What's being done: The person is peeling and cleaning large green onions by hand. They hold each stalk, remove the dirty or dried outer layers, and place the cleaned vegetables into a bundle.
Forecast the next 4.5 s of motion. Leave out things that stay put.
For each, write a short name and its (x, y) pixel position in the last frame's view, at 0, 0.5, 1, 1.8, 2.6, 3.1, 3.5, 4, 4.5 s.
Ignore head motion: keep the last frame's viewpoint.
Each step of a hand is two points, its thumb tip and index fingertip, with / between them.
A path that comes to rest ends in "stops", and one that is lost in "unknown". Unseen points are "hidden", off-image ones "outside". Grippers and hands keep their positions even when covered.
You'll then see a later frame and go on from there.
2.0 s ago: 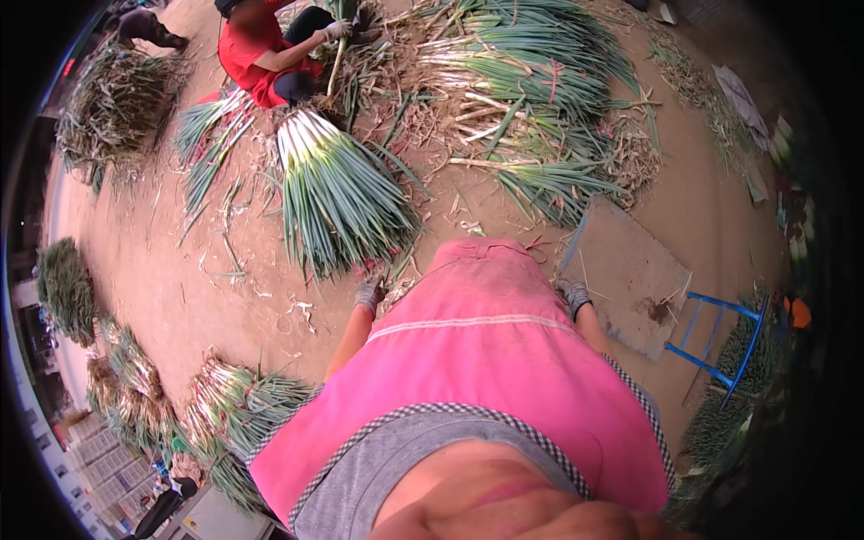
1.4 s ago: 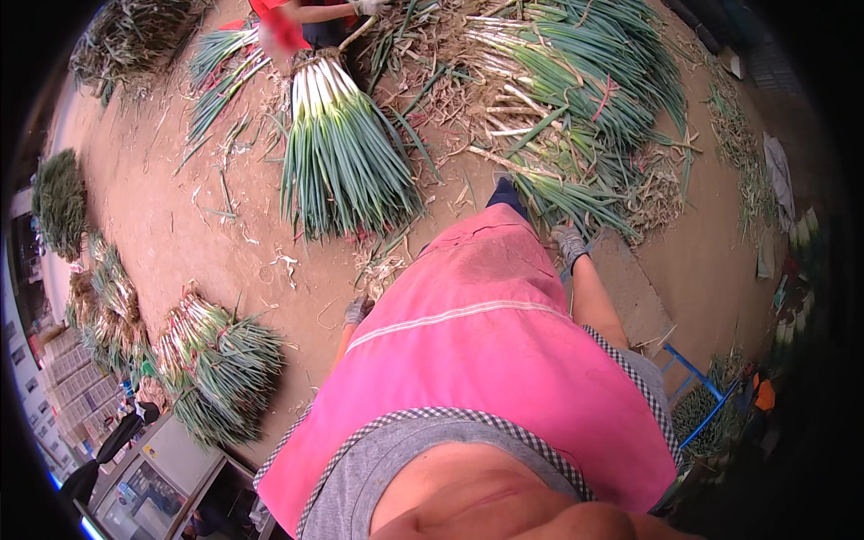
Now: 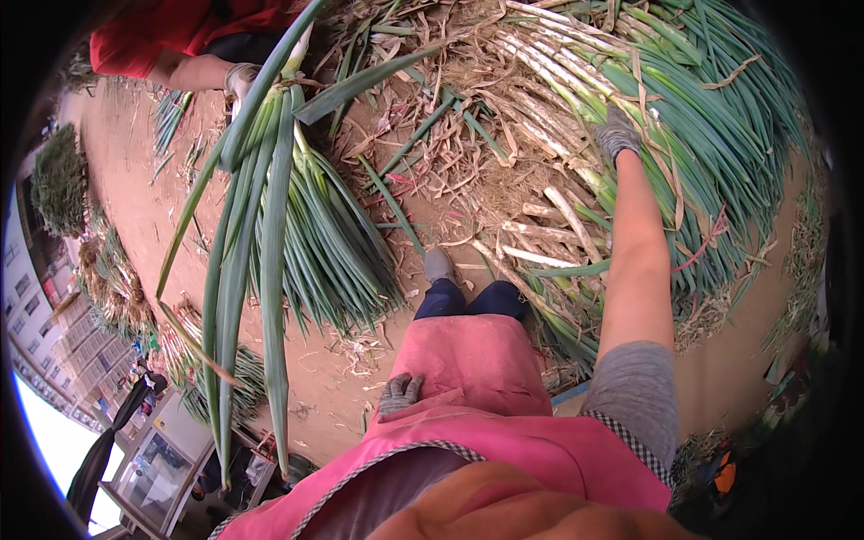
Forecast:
large green onion with a bent leaf: (607, 128) (591, 181) (658, 452) hidden hidden (103, 517) (133, 515) (240, 511) (258, 523)
left hand: (417, 396)/(419, 378) (429, 390)/(431, 371) (572, 493)/(592, 480) unknown
right hand: (594, 126)/(613, 105) (589, 187)/(593, 174) (673, 425)/(683, 403) unknown

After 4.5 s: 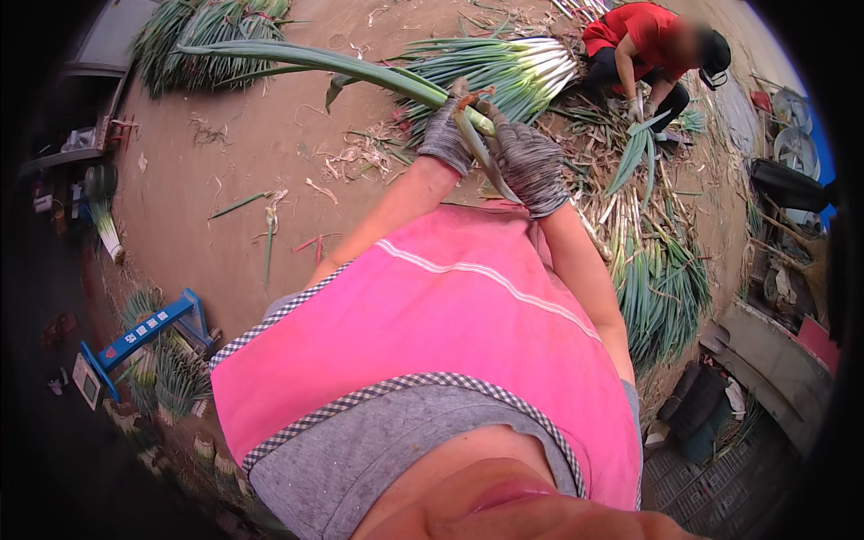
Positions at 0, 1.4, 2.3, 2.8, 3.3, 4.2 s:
large green onion with a bent leaf: (443, 101) (399, 53) (364, 70) (416, 81) (509, 98) (531, 107)
left hand: (451, 78)/(471, 85) (408, 40)/(417, 42) (358, 57)/(364, 59) (429, 69)/(431, 77) (498, 79)/(501, 88) (530, 97)/(530, 101)
right hand: (493, 140)/(496, 110) (510, 187)/(496, 181) (574, 248)/(567, 245) (603, 220)/(625, 214) (593, 191)/(597, 182) (566, 166)/(565, 167)

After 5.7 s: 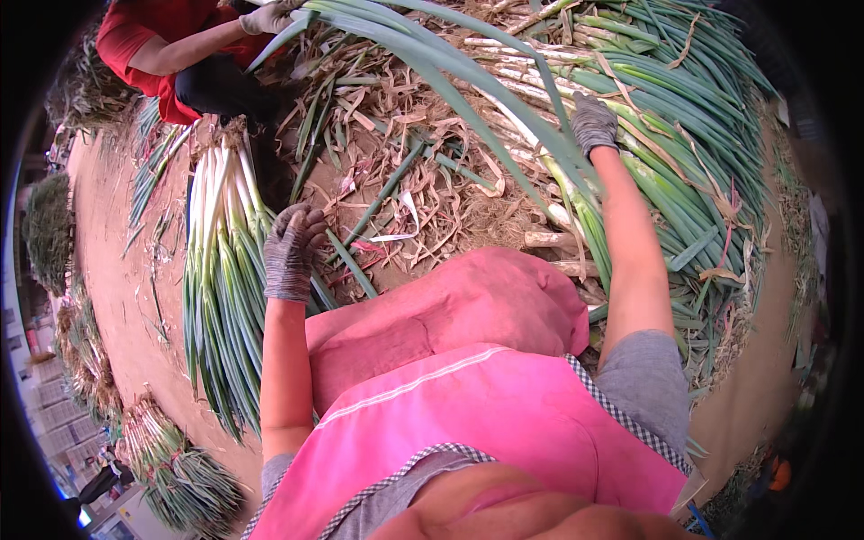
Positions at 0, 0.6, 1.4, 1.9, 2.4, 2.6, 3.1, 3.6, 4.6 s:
large green onion with a thick stalk: (594, 132) (558, 197) (585, 150) (377, 179) (382, 180) (333, 163) (383, 66) (367, 61) (246, 238)
left hand: (298, 215)/(305, 207) (463, 219)/(465, 181) (476, 232)/(477, 198) (381, 171)/(386, 163) (379, 167)/(381, 163) (301, 146)/(321, 139) (388, 84)/(377, 95) (452, 366)/(452, 322) (179, 236)/(189, 210)
right hand: (575, 106)/(581, 100) (509, 200)/(509, 184) (529, 199)/(548, 148) (424, 201)/(418, 171) (481, 238)/(481, 224) (458, 234)/(462, 179) (453, 201)/(456, 175) (462, 184)/(460, 164) (451, 230)/(434, 220)

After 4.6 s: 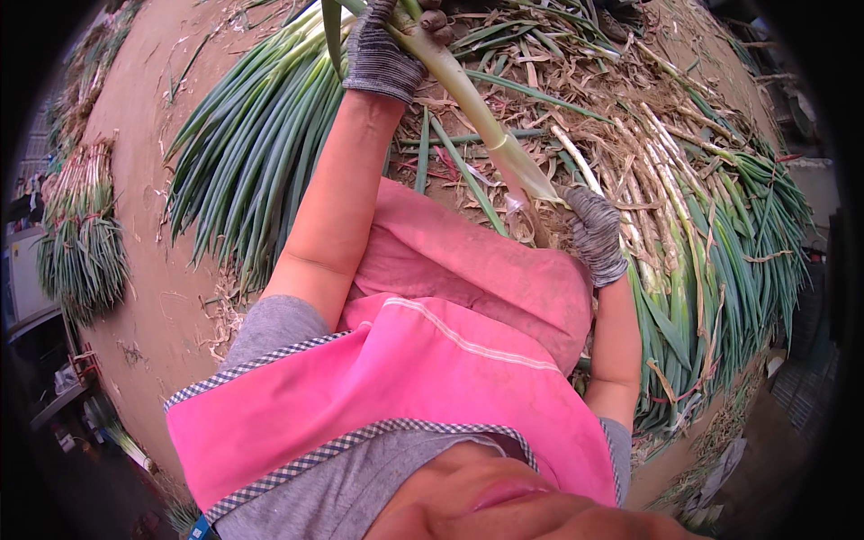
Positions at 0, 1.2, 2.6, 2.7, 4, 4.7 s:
large green onion with a thick stalk: (429, 51) outside (352, 157) (335, 171) (306, 253) (316, 58)
left hand: outside (437, 60)/(414, 62) (393, 168)/(378, 143) (376, 182)/(359, 160) (339, 265)/(336, 262) (310, 94)/(314, 65)
right hand: (564, 210)/(562, 192) (479, 172)/(480, 169) (484, 131)/(493, 117) (536, 129)/(538, 128) (599, 116)/(589, 124) (655, 236)/(661, 234)

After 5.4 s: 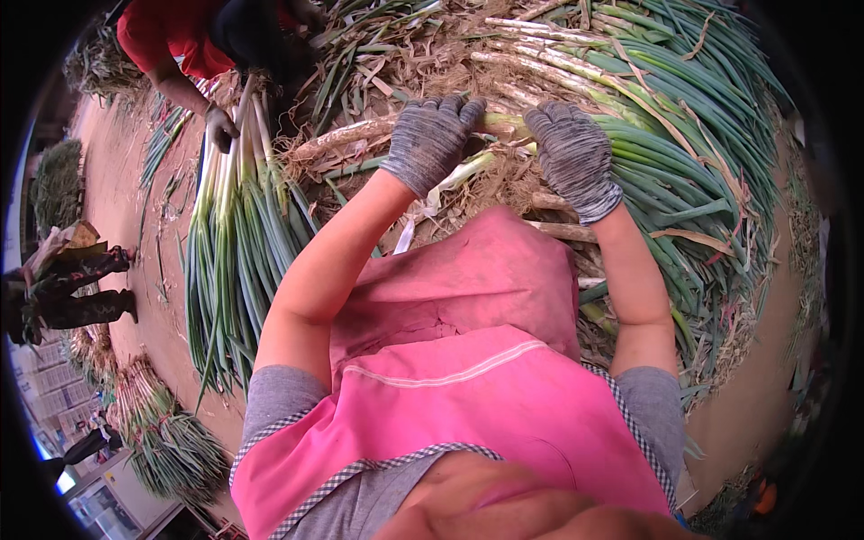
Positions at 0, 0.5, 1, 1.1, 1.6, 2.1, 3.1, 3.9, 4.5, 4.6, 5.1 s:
large green onion with long dark leaves: (553, 128) (509, 95) (371, 133) (378, 135) (276, 125) (252, 138) (241, 189) (253, 203) (254, 208) (237, 213) (197, 275)
left hand: (475, 146)/(476, 100) (426, 155)/(408, 129) (358, 113)/(372, 108) (343, 110)/(353, 103) (222, 146)/(232, 123) (211, 139)/(199, 151) (253, 181)/(252, 164) (263, 191)/(279, 161) (262, 198)/(278, 169) (242, 206)/(251, 181) (212, 262)/(206, 253)
right hand: (545, 139)/(531, 111) (517, 107)/(515, 92) (397, 133)/(393, 124) (418, 125)/(415, 122) (420, 168)/(420, 149) (412, 177)/(406, 162) (408, 215)/(391, 190) (366, 186)/(354, 183) (364, 181)/(371, 173) (401, 163)/(412, 156) (376, 159)/(376, 105)

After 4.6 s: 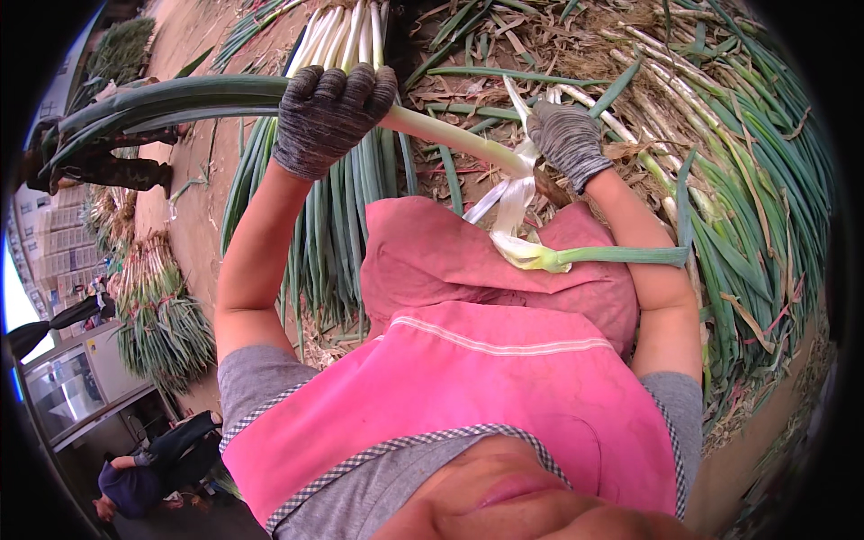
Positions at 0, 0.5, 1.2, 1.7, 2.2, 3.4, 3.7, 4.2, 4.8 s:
large green onion with long dark leaves: (344, 103) (268, 156) (307, 157) (319, 159) (317, 156) (301, 293) (323, 312) (304, 357) (247, 218)
left hand: (362, 95)/(387, 72) (291, 147)/(288, 135) (332, 144)/(332, 129) (339, 150)/(340, 136) (338, 146)/(343, 128) (334, 296)/(322, 295) (354, 311)/(342, 305) (328, 350)/(311, 339) (274, 211)/(258, 214)
right hand: (532, 121)/(542, 119) (523, 107)/(538, 56) (481, 125)/(473, 112) (477, 111)/(472, 109) (461, 127)/(461, 122) (559, 120)/(564, 96) (437, 55)/(417, 53) (426, 104)/(417, 101) (531, 129)/(536, 100)

